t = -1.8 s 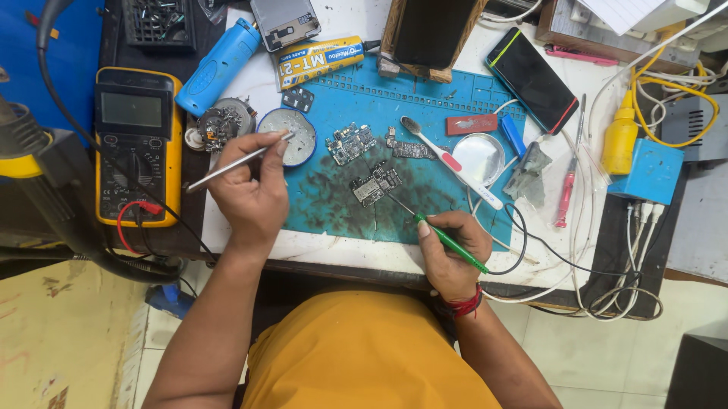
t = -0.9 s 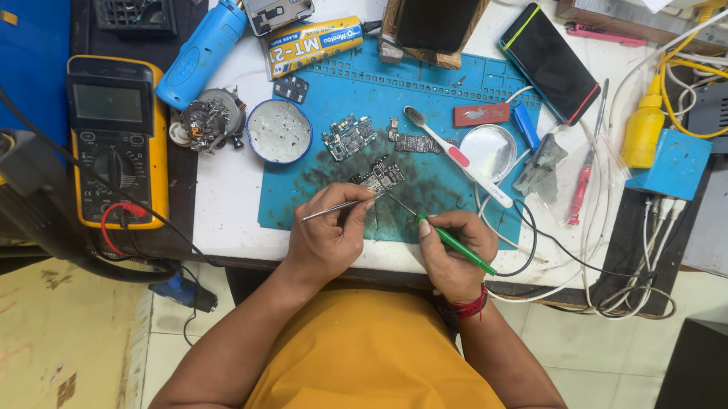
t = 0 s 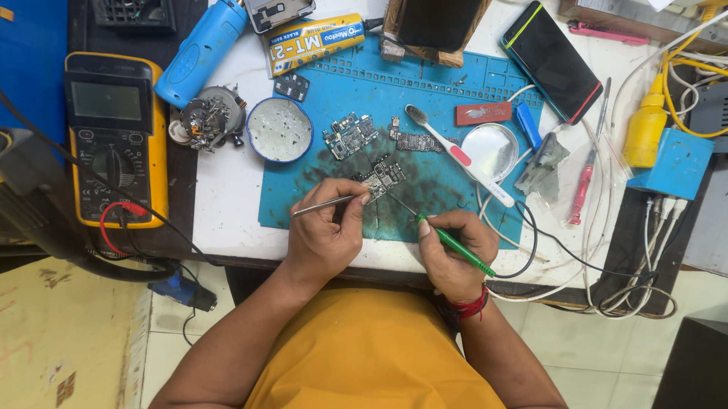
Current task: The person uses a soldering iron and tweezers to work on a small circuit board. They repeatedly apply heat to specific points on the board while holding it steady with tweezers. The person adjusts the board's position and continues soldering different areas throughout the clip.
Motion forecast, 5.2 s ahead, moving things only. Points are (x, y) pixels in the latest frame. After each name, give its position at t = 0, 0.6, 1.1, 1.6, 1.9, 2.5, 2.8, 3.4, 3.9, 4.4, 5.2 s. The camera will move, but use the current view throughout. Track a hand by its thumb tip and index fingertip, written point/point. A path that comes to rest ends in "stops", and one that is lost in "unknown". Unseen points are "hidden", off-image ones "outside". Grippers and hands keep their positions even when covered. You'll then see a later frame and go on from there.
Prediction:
green-handled soldering iron: (446, 237) (446, 237) (409, 193) (443, 214) (441, 241) (435, 243) stops
right hand: (425, 223)/(433, 222) (431, 222)/(437, 221) (402, 196)/(397, 165) (430, 215)/(440, 195) (428, 228)/(436, 224) (422, 228)/(430, 228) (421, 229)/(429, 229) stops

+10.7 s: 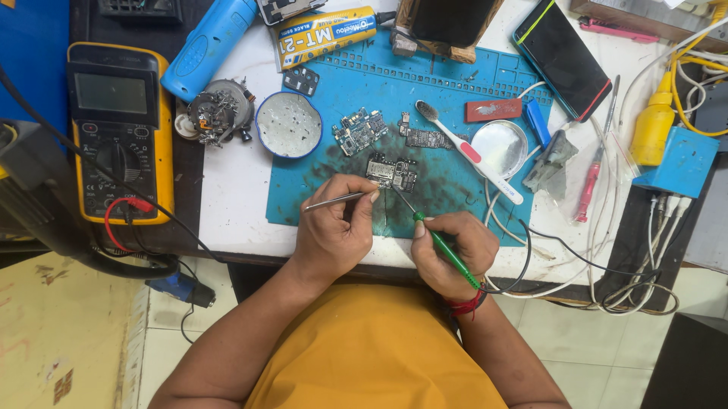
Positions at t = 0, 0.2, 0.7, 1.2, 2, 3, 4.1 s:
green-handled soldering iron: (437, 239) (437, 239) (437, 239) (436, 239) (436, 239) (435, 243) (440, 210)
right hand: (423, 224)/(430, 224) (423, 224)/(431, 224) (423, 225)/(431, 225) (424, 226)/(431, 226) (424, 225)/(432, 225) (422, 227)/(431, 228) (424, 210)/(445, 186)

